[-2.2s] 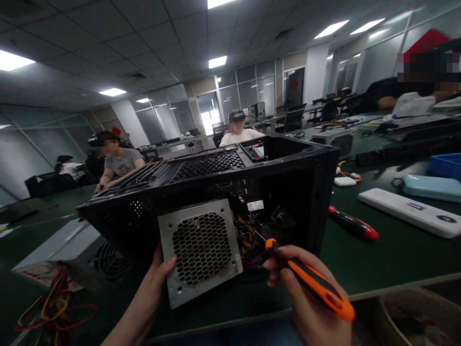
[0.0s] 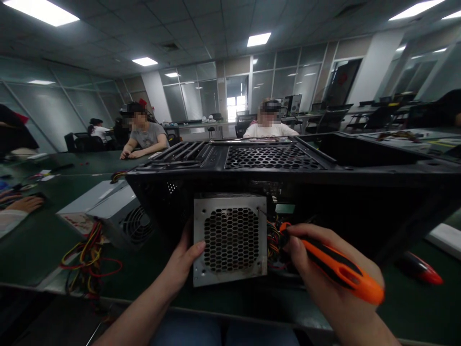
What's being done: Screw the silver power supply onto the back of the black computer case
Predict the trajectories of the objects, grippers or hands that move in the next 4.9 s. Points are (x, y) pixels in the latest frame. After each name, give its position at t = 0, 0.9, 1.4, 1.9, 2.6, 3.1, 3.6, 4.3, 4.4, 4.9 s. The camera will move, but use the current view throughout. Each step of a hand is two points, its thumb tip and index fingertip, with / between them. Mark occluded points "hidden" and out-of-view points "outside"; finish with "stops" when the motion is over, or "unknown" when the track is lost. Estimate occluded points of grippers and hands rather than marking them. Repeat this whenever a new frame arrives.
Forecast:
orange and black screwdriver: (328, 260) (320, 284) (247, 232) (262, 269) (285, 325) (254, 313) (247, 337) outside outside (236, 341)
right hand: (291, 238)/(290, 233) (284, 260)/(280, 253) (218, 225)/(217, 222) unknown

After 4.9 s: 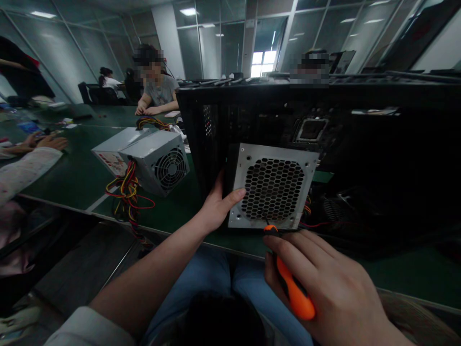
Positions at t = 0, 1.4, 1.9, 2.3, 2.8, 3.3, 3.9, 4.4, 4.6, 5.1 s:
orange and black screwdriver: (287, 272) (279, 264) (283, 265) (282, 265) (287, 267) (281, 263) stops
left hand: (244, 187)/(236, 167) (244, 187)/(234, 168) (244, 188)/(234, 168) (244, 187)/(236, 168) (243, 187)/(235, 168) (244, 188)/(235, 168) (244, 187)/(237, 168) (243, 187)/(235, 167) (243, 187)/(235, 167) (245, 288)/(257, 283)

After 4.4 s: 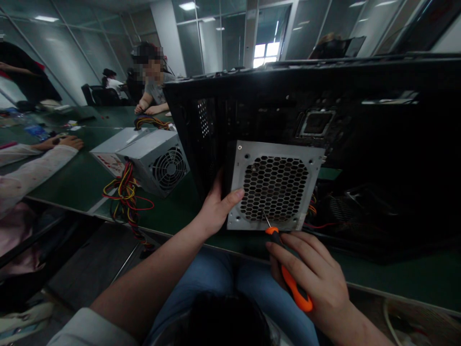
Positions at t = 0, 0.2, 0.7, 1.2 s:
left hand: (242, 187)/(234, 166) (241, 187)/(234, 166) (245, 293)/(257, 287) (413, 320)/(427, 310)
right hand: (275, 252)/(267, 245) (276, 253)/(268, 246) (279, 259)/(268, 247) (266, 255)/(257, 243)

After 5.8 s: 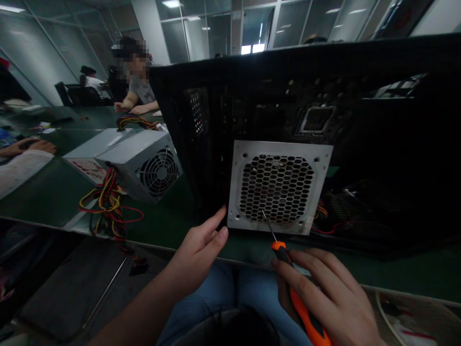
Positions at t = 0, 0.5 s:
orange and black screwdriver: (295, 288) (365, 258)
left hand: (227, 225)/(224, 205) (236, 204)/(234, 207)
right hand: (289, 274)/(274, 263) (320, 258)/(335, 247)

